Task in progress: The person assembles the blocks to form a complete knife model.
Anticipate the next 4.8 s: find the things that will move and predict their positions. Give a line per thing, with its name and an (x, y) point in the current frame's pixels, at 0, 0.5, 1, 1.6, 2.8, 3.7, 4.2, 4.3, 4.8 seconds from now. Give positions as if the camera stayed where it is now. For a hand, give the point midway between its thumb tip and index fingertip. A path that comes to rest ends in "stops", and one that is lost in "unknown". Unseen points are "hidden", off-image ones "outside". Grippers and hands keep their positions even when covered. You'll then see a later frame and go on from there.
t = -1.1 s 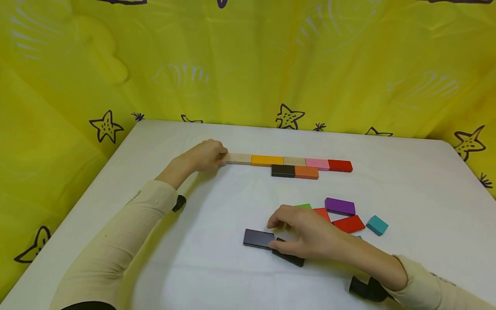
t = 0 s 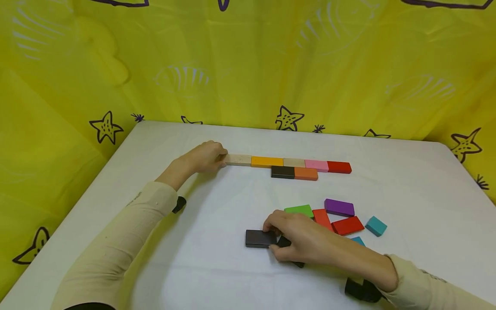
dark brown rectangular block: (260, 239) (275, 216) (295, 197) (308, 188) (306, 184) stops
right hand: (272, 242) (289, 221) (308, 204) (319, 193) (317, 190) (310, 208) (309, 216) (309, 216) (306, 212)

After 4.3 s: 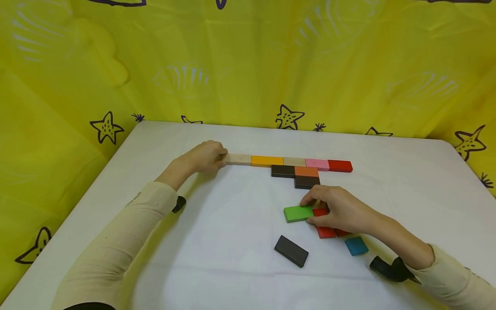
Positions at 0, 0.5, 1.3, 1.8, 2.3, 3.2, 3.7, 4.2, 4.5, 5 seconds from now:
green rectangular block: (298, 214) (296, 210) (284, 186) (282, 182) stops
right hand: (309, 216) (306, 212) (294, 188) (291, 184) (288, 184) (292, 191) (299, 211) (303, 235) (301, 253) (304, 251)

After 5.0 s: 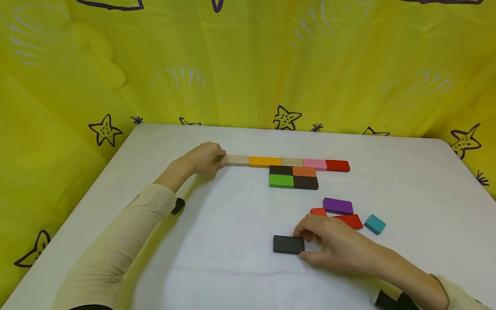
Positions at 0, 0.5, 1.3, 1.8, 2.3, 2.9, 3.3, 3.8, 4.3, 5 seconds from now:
black rectangular block: (288, 245) (287, 241) (284, 205) (282, 196) (282, 195) (281, 192) (281, 193) (286, 191) stops
coral red rectangular block: (319, 212) (319, 212) (319, 212) (319, 212) (319, 212) (319, 212) (319, 212) (319, 212) (329, 222) (327, 220)
left hand: (223, 166) (223, 166) (223, 165) (224, 165) (224, 165) (223, 166) (223, 165) (230, 158) (266, 172) (290, 192)
right hand: (302, 250) (299, 246) (297, 208) (294, 200) (294, 199) (293, 196) (296, 196) (316, 218) (326, 232) (331, 228)

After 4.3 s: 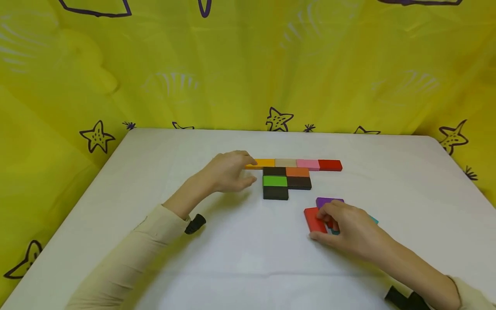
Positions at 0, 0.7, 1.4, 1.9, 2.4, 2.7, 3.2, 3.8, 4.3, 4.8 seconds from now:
coral red rectangular block: (315, 221) (315, 220) (315, 220) (312, 202) (305, 194) (302, 194) stops
left hand: (259, 173) (283, 193) stops
right hand: (319, 231) (324, 227) (326, 226) (323, 207) (316, 199) (313, 200) (310, 198) (318, 198) (333, 203) (343, 205)

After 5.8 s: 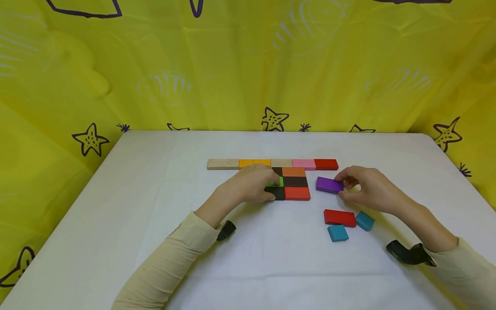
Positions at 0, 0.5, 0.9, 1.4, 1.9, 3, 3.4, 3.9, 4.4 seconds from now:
purple rectangular block: (329, 185) (322, 179) (318, 176) stops
dark red rectangular block: (340, 218) (340, 218) (340, 218) (340, 218) (340, 218) (340, 218) (339, 218) (337, 214) (334, 204)
right hand: (342, 191) (332, 183) (328, 180) (327, 178) (326, 178) (344, 212) (350, 222) (348, 218) (344, 209)

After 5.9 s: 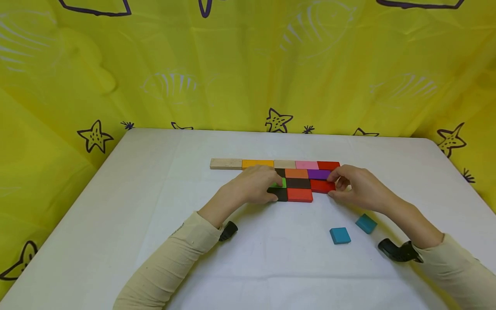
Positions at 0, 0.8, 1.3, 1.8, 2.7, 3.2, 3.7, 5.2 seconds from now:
small teal square block: (367, 224) (367, 224) (367, 224) (367, 224) (367, 224) (367, 224) (368, 224) (350, 190)
right hand: (333, 191) (331, 187) (331, 187) (329, 187) (348, 204) (363, 217) (371, 227) (356, 196)

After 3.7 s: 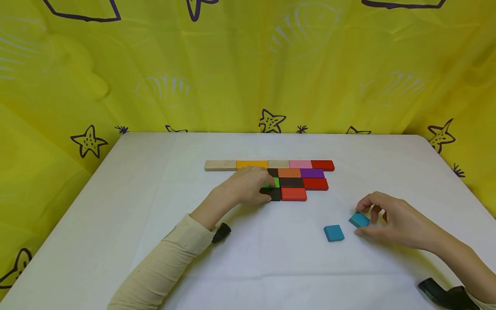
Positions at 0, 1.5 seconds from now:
small teal square block: (360, 220) (342, 188)
right hand: (363, 224) (348, 194)

